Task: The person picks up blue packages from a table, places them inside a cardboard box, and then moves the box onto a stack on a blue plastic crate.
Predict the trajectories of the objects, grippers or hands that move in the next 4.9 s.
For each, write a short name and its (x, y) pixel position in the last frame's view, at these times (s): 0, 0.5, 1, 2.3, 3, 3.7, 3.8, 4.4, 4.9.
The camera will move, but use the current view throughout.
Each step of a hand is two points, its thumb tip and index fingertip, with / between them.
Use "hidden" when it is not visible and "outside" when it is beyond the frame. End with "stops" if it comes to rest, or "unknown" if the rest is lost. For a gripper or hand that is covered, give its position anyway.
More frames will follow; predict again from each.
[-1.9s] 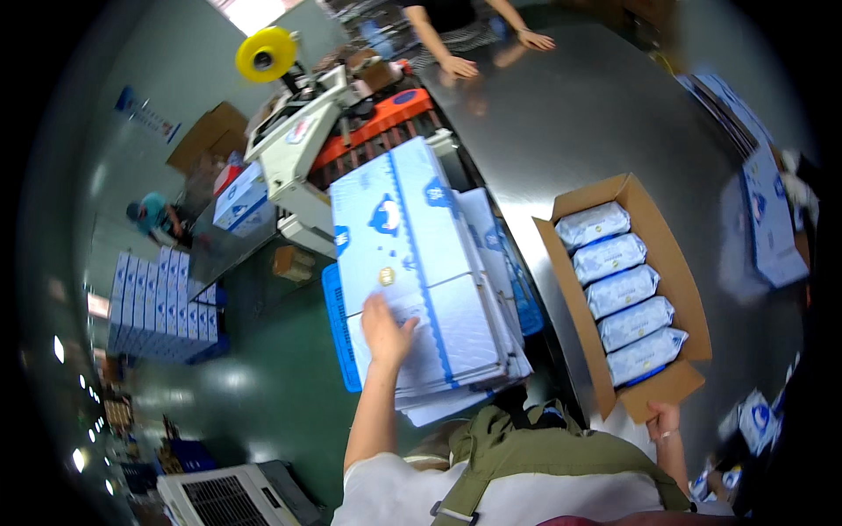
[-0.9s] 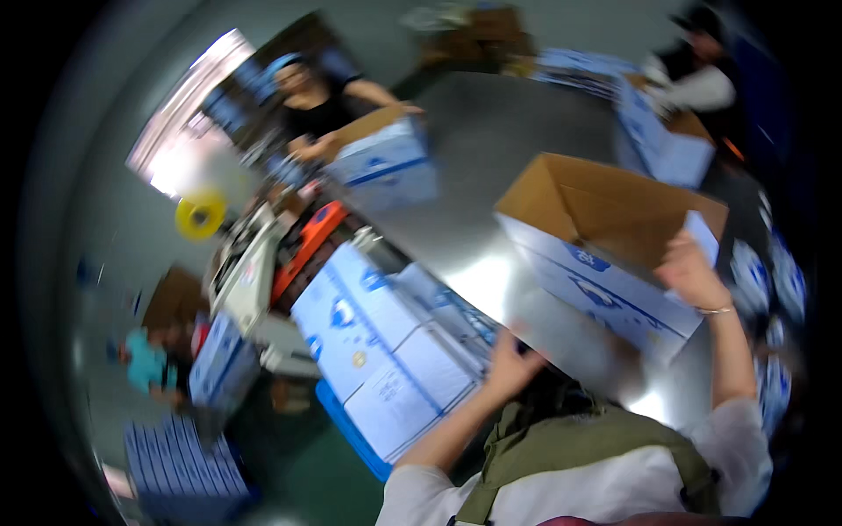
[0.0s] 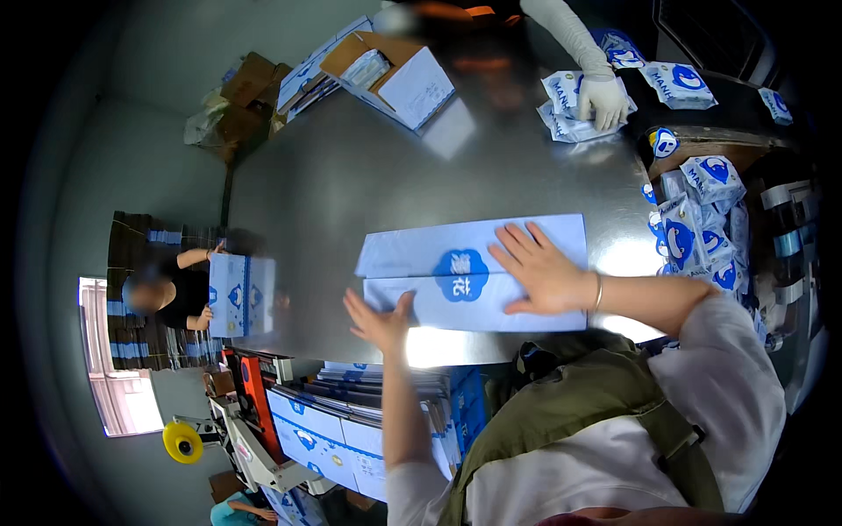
blue printed cardboard box: (471, 276) (510, 194) (521, 253) (457, 250) (448, 266) (461, 252) (460, 254) (462, 263) (401, 271)
blue wet wipes pack: hidden hidden hidden (702, 89) (610, 95) (626, 225) (611, 219) (433, 339) (378, 332)
left hand: (402, 299)/(350, 298) (494, 293)/(478, 265) (560, 324)/(558, 302) (399, 316)/(388, 320) (385, 324)/(373, 328) (389, 313)/(380, 317) (388, 314)/(379, 317) (382, 315)/(379, 316) (381, 287)/(364, 280)
right hand: (510, 299)/(499, 244) (591, 248)/(585, 232) (571, 283)/(588, 256) (514, 280)/(494, 252) (579, 114)/(569, 93) (632, 249)/(630, 211) (636, 230)/(614, 202) (459, 321)/(438, 297) (599, 296)/(605, 268)

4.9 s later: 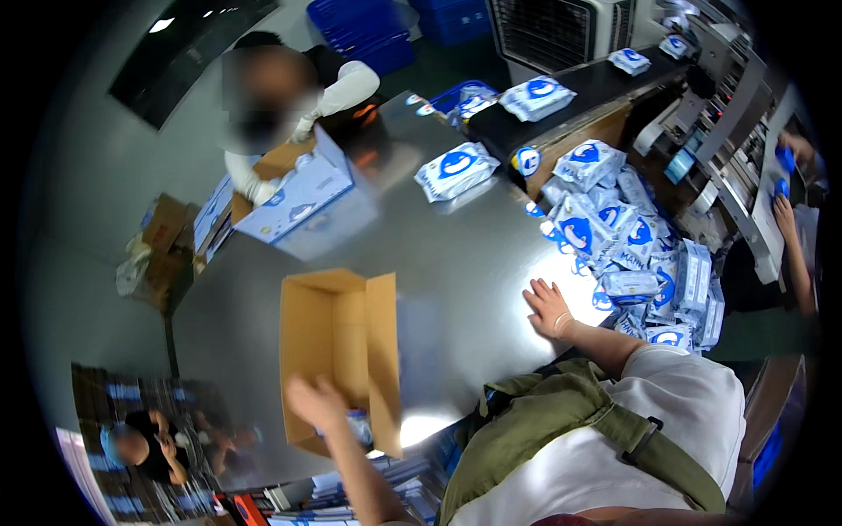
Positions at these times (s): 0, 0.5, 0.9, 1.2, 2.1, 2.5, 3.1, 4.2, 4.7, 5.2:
blue wet wipes pack: (457, 171) (457, 171) (440, 222) (458, 328) (432, 355) (426, 370) (439, 385) (463, 363) (356, 338) (370, 365)
blue wet wipes pack: (537, 97) (468, 107) (424, 161) (437, 280) (451, 324) (451, 333) (455, 342) (473, 330) (361, 301) (363, 360)
blue wet wipes pack: (629, 60) (629, 60) (629, 60) (629, 60) (629, 60) (629, 60) (431, 96) (448, 291) (240, 407) outside
blue wet wipes pack: (675, 46) (675, 46) (675, 46) (675, 46) (675, 46) (675, 46) (439, 149) (470, 263) (230, 374) outside
left hand: (328, 380)/(312, 378) (477, 384)/(441, 358) (478, 380)/(443, 355) (488, 368)/(465, 360) (448, 352)/(413, 354) (452, 340)/(402, 350) (455, 345)/(402, 355) (456, 353)/(451, 357) (343, 402)/(313, 397) (404, 397)/(371, 394)
right hand: (532, 317)/(527, 291) (495, 146)/(466, 126) (449, 182)/(421, 174) (487, 302)/(457, 268) (442, 317)/(444, 302) (531, 179)/(521, 149) (451, 161)/(430, 153) (490, 262)/(479, 249) (435, 195)/(409, 168) (332, 264)/(333, 256)

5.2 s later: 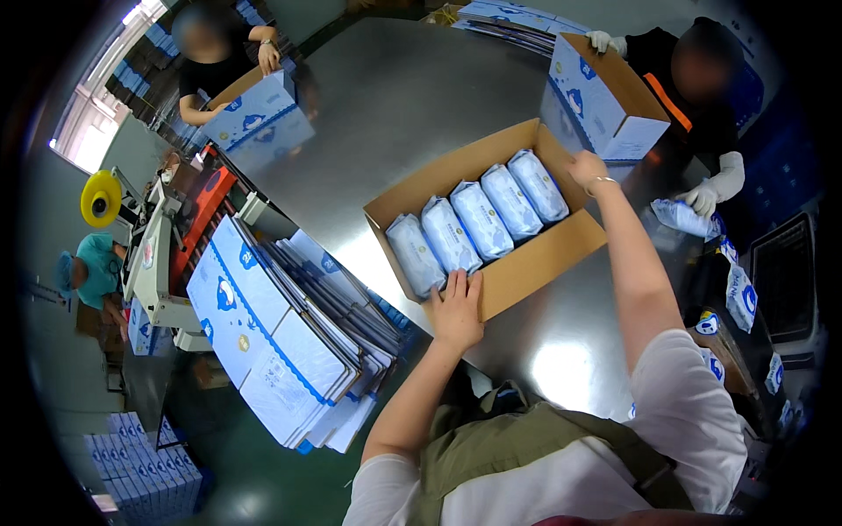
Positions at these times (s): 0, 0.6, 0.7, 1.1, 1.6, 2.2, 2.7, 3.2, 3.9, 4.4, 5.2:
blue printed cardboard box: (483, 224) (427, 255) (394, 232) (214, 169) (214, 169) hidden hidden hidden hidden hidden hidden
blue printed cardboard box: (266, 331) (266, 331) (254, 330) (257, 329) (452, 202) (564, 307) (570, 277) (636, 265) (579, 298) (567, 274) (485, 256)
left hand: (485, 311)/(472, 276) (284, 362)/(251, 351) (277, 382)/(246, 383) (261, 389)/(249, 400) (436, 377)/(444, 343) (489, 300)/(520, 255) (514, 231)/(473, 191) (566, 305)/(579, 281) (492, 287)/(485, 261) (489, 257)/(484, 244) (401, 238)/(383, 234)
right hand: (570, 170)/(574, 166) (552, 319)/(542, 301) (518, 281)/(507, 268) (324, 323)/(331, 306) (573, 187)/(566, 197) (571, 353)/(579, 351) (561, 346)/(588, 296) (639, 345)/(644, 326) (611, 347)/(617, 319) (586, 329)/(579, 288) (613, 319)/(622, 295)

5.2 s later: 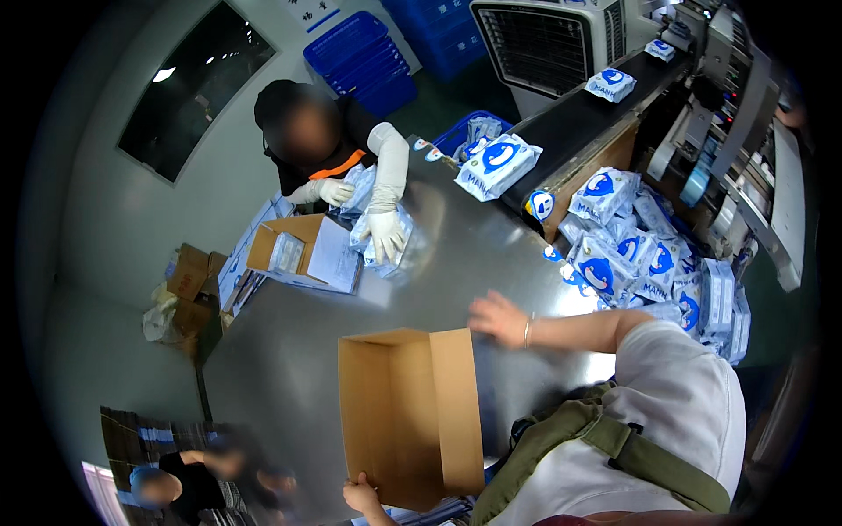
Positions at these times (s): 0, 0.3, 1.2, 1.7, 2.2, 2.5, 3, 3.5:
blue printed cardboard box: (410, 414) (407, 411) (408, 392) (412, 398) (372, 417) stops
blue wet wipes pack: (497, 166) (480, 200) (435, 349) (412, 473) (381, 474) stops
blue wet wipes pack: (609, 84) (609, 84) (609, 84) (609, 84) (609, 84) (609, 84) (467, 277) (495, 397)
blue wet wipes pack: (659, 50) (659, 50) (659, 50) (659, 50) (659, 50) (497, 171) (470, 260) (485, 348)
left hand: (365, 475)/(357, 484) (371, 472)/(363, 482) (368, 453)/(368, 458) (373, 465)/(371, 472) (463, 405)/(443, 389) (505, 422)/(460, 403) (499, 421)/(460, 403) (502, 430)/(472, 415)
right hand: (496, 333)/(473, 323) (467, 217)/(451, 207) (464, 314)/(442, 322) (440, 452)/(412, 451) (534, 324)/(517, 305) (510, 171)/(480, 153) (480, 264)/(457, 256) (508, 369)/(482, 327)

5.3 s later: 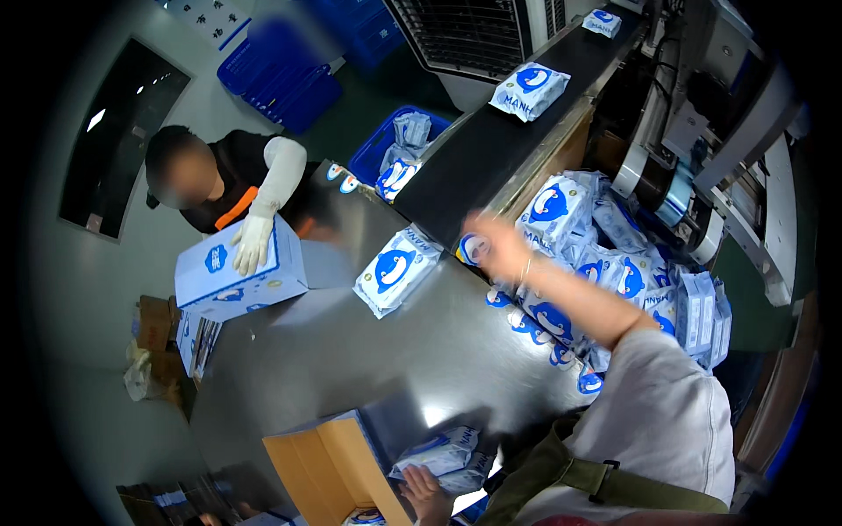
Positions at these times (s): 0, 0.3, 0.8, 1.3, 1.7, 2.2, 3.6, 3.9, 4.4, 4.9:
blue printed cardboard box: (335, 476) (335, 476) (335, 476) (335, 476) (335, 476) (335, 476) (335, 476) (342, 482) (377, 491) (295, 494)
blue wet wipes pack: (460, 476) (459, 478) (462, 478) (466, 475) (462, 474) (457, 476) outside (350, 524) stops
blue wet wipes pack: (437, 452) (438, 452) (435, 453) (431, 460) (427, 460) (429, 458) (314, 492) (337, 490) stops
blue wet wipes pack: (397, 270) (397, 270) (372, 305) (431, 444) (412, 421) (427, 427) (303, 465) (321, 474) stops
blue wet wipes pack: (529, 91) (491, 126) (374, 258) (435, 396) (410, 361) (439, 376) (278, 377) (314, 430) stops
left hand: (435, 486)/(420, 467) (446, 487)/(425, 469) (442, 483)/(426, 467) (450, 476)/(430, 459) (450, 477)/(427, 456) (441, 477)/(432, 453) outside (383, 503)/(360, 512) outside outside
right hand: (483, 251)/(470, 233) (513, 127)/(480, 99) (385, 254)/(358, 249) (472, 401)/(430, 388) (434, 376)/(405, 337) (398, 382)/(401, 373) (362, 363)/(335, 334) (299, 414)/(285, 399) (449, 403)/(442, 392) (329, 480)/(327, 476)

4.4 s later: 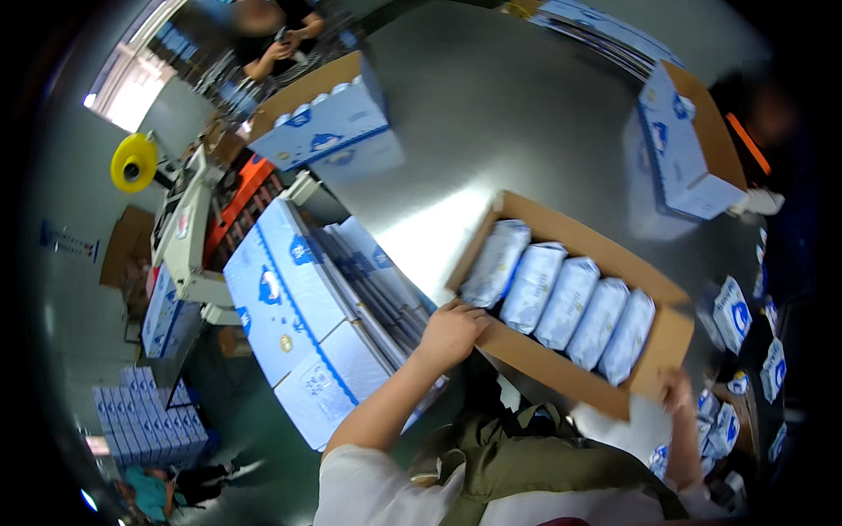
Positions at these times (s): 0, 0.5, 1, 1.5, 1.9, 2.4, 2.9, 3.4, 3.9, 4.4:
blue printed cardboard box: (568, 302) (466, 148) (441, 96) stops
blue printed cardboard box: (309, 322) (302, 320) (296, 337) (566, 281) (632, 375) (616, 361) (597, 368) (643, 374) (642, 346) (637, 330)
left hand: (473, 331)/(487, 316) (329, 362)/(297, 346) (307, 408)/(292, 410) (491, 426)/(485, 384) (552, 391)/(584, 283) (526, 418)/(572, 360) (578, 331)/(544, 272) (588, 384)/(583, 352) (651, 398)/(673, 376) (539, 283)/(538, 264)
right hand: (660, 375)/(658, 361) (543, 219)/(534, 210) (387, 331)/(401, 308) (679, 296)/(673, 308) (631, 402)/(642, 403) (636, 395)/(647, 394) (649, 386)/(670, 343) (674, 423)/(703, 390) (678, 364)/(689, 351) (629, 381)/(633, 358)

